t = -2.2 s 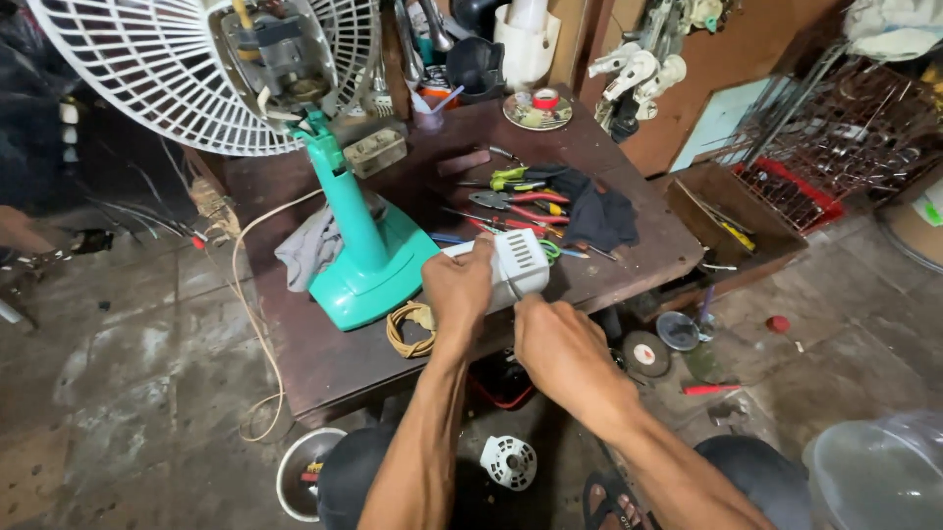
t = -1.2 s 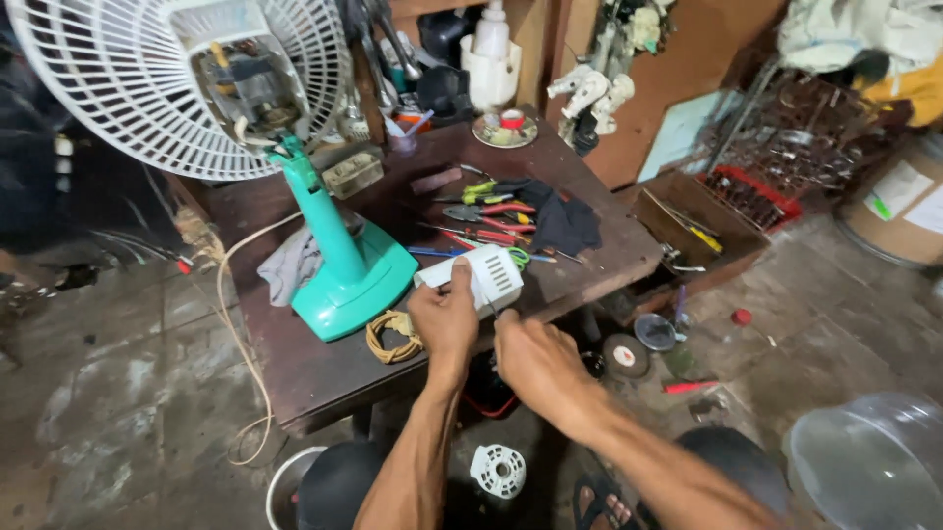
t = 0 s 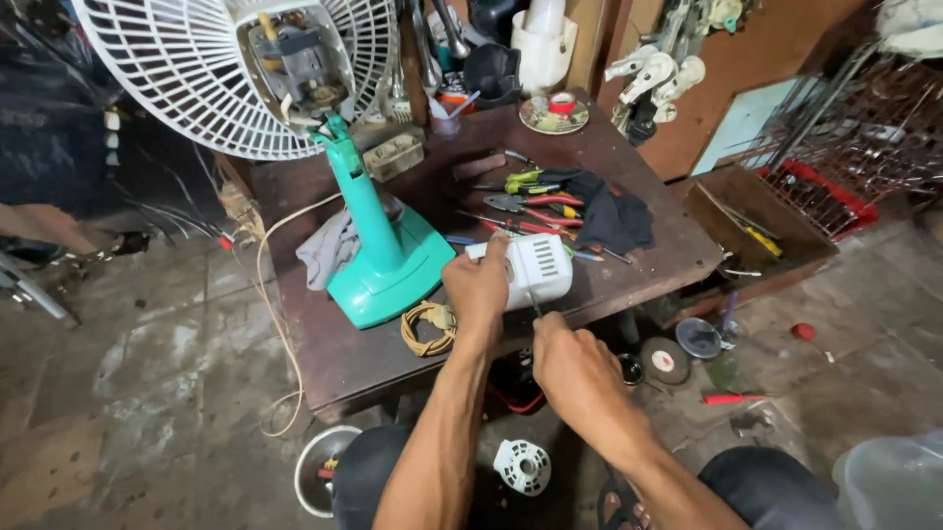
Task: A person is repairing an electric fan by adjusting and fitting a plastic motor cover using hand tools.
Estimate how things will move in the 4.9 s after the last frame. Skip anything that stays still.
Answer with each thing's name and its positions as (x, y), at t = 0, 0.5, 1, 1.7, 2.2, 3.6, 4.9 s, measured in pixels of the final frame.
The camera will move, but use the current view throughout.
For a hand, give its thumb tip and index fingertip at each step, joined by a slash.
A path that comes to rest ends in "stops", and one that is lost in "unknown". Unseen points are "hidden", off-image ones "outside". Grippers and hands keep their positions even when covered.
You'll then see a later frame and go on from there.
thin metal saw blade: (533, 302) (535, 289) hidden hidden (525, 281) (543, 300) (543, 295)
left hand: (503, 234)/(503, 271) (506, 255)/(497, 299) (514, 261)/(502, 312) (516, 257)/(502, 306) (519, 246)/(501, 279) (514, 241)/(514, 285) (510, 240)/(503, 289)
right hand: (541, 331)/(550, 348) (572, 329)/(553, 333) (548, 325)/(555, 347) (542, 310)/(546, 320) (531, 315)/(536, 325) (560, 343)/(567, 354) (563, 345)/(561, 351)

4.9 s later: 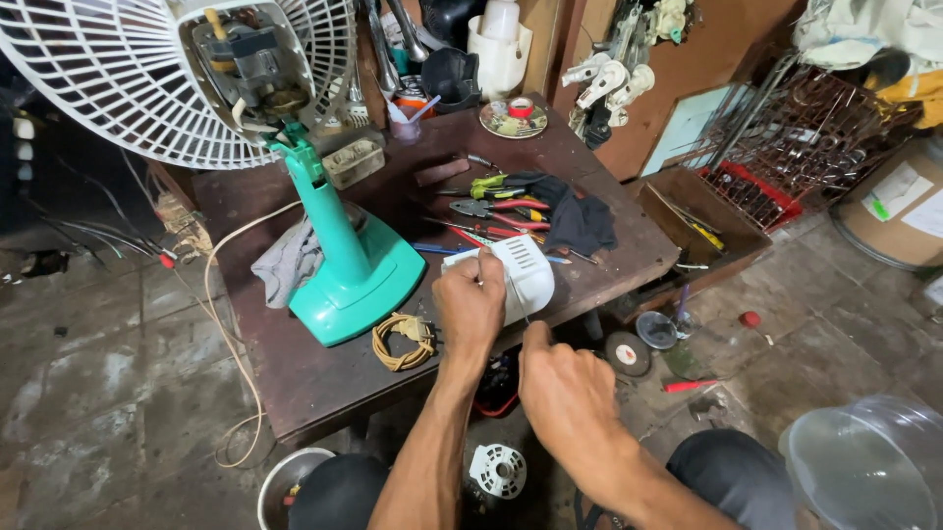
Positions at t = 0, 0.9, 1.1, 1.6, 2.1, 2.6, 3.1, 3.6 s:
thin metal saw blade: (520, 303) hidden hidden (524, 313) (514, 315) (514, 335) (543, 331) (523, 314)
left hand: (485, 249)/(481, 298) (512, 268)/(496, 317) (512, 268)/(493, 311) (500, 265)/(493, 305) (493, 261)/(488, 299) (490, 253)/(478, 299) (493, 249)/(487, 292) (492, 246)/(485, 293)
right hand: (542, 352)/(541, 358) (530, 325)/(543, 344) (518, 317)/(529, 337) (533, 340)/(535, 362) (518, 350)/(525, 370) (516, 368)/(524, 377) (556, 372)/(567, 385) (538, 359)/(552, 361)

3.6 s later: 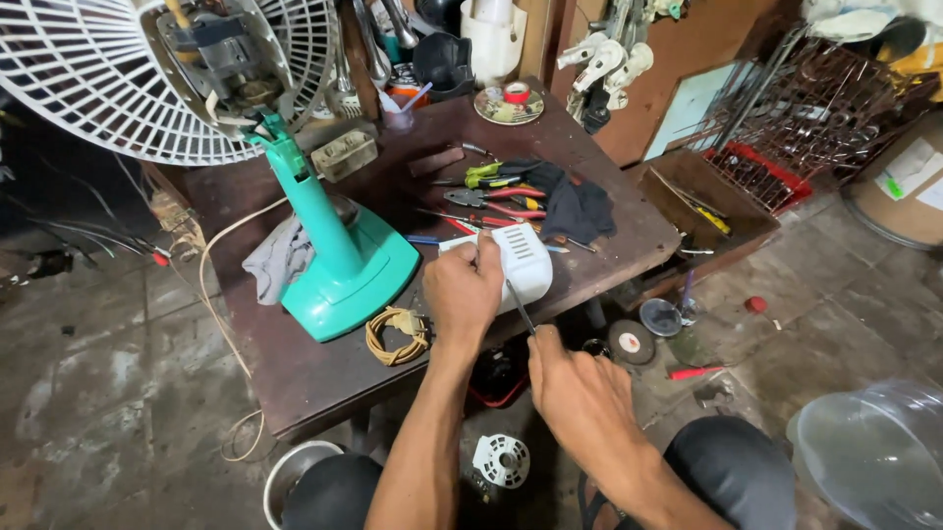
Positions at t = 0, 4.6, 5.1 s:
right hand: (534, 350)/(549, 352) outside (481, 42)/outside

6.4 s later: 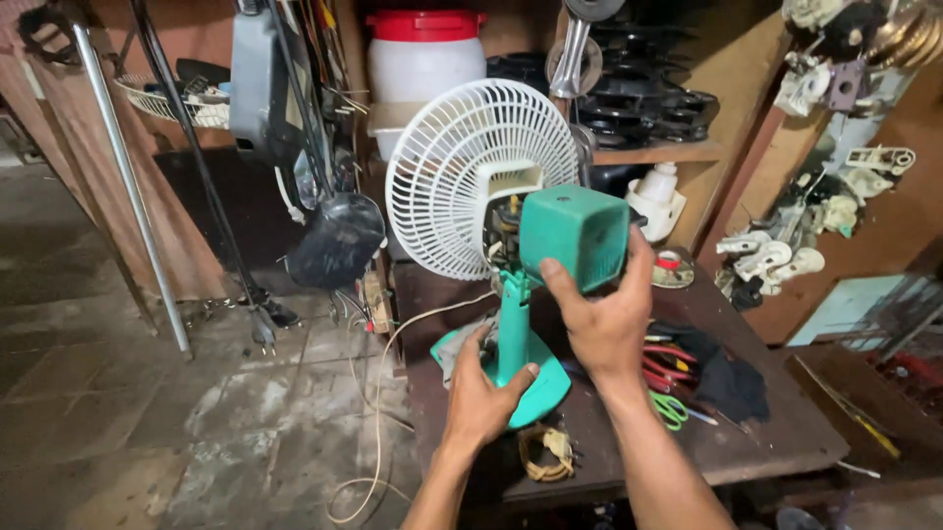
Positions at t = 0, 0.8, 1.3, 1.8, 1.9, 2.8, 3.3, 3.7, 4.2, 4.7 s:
green motor cover: (575, 237) (579, 246) (587, 245) (583, 245) (591, 247) (582, 257) stops
green table fan with white grille: (514, 287) (533, 295) (535, 295) (538, 296) (540, 299) stops
left hand: (534, 366)/(490, 324) (557, 319)/(534, 323) (559, 316)/(539, 314) (561, 320)/(539, 320) (562, 320)/(536, 314) (561, 320)/(540, 313) (561, 320)/(540, 318) (560, 321)/(540, 319) (563, 325)/(528, 311) (561, 322)/(533, 312)
right hand: (555, 267)/(630, 227) (552, 263)/(614, 209) (555, 259)/(620, 201) (549, 263)/(604, 199) (556, 264)/(616, 193) (554, 274)/(601, 223) (563, 272)/(606, 220) stops

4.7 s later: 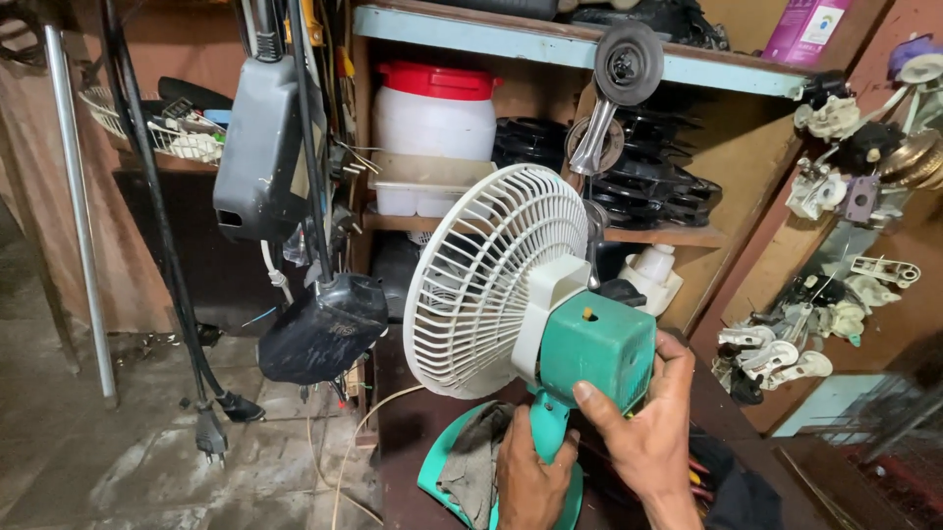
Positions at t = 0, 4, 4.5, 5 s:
green motor cover: (597, 352) (605, 380) stops
green table fan with white grille: (547, 403) (548, 426) stops

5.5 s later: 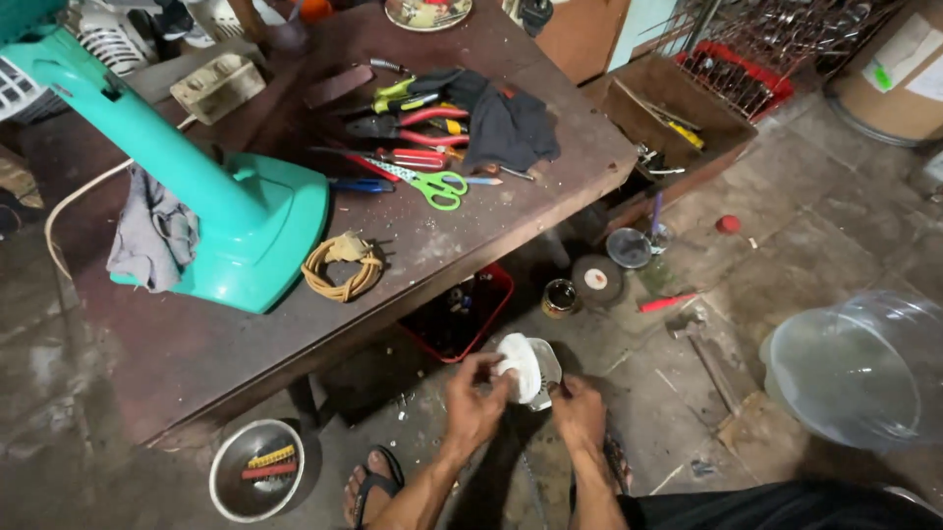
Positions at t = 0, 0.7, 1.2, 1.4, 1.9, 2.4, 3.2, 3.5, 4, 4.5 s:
white vented motor cover: (539, 372) (525, 389) (514, 401) (511, 397) (519, 416) (360, 383) (291, 417) (299, 414) (308, 416) (331, 397)
round white perforated plastic plate: (517, 367) (532, 374) (529, 397) (517, 400) (531, 406) (372, 385) (322, 425) (328, 423) (335, 427) (357, 406)
left hand: (508, 372)/(500, 356) (502, 401)/(516, 352) (490, 391)/(497, 380) (493, 388)/(497, 378) (509, 448)/(521, 372) (391, 404)/(377, 380) (338, 454)/(323, 412) (342, 453)/(333, 421) (347, 458)/(343, 425) (381, 434)/(370, 398)
right hand: (553, 386)/(555, 380) (532, 409)/(543, 361) (536, 406)/(551, 404) (524, 413)/(534, 391) (523, 419)/(525, 395) (452, 451)/(447, 431) (427, 408)/(426, 414) (435, 402)/(439, 406) (395, 379)/(398, 366) (396, 370)/(407, 366)

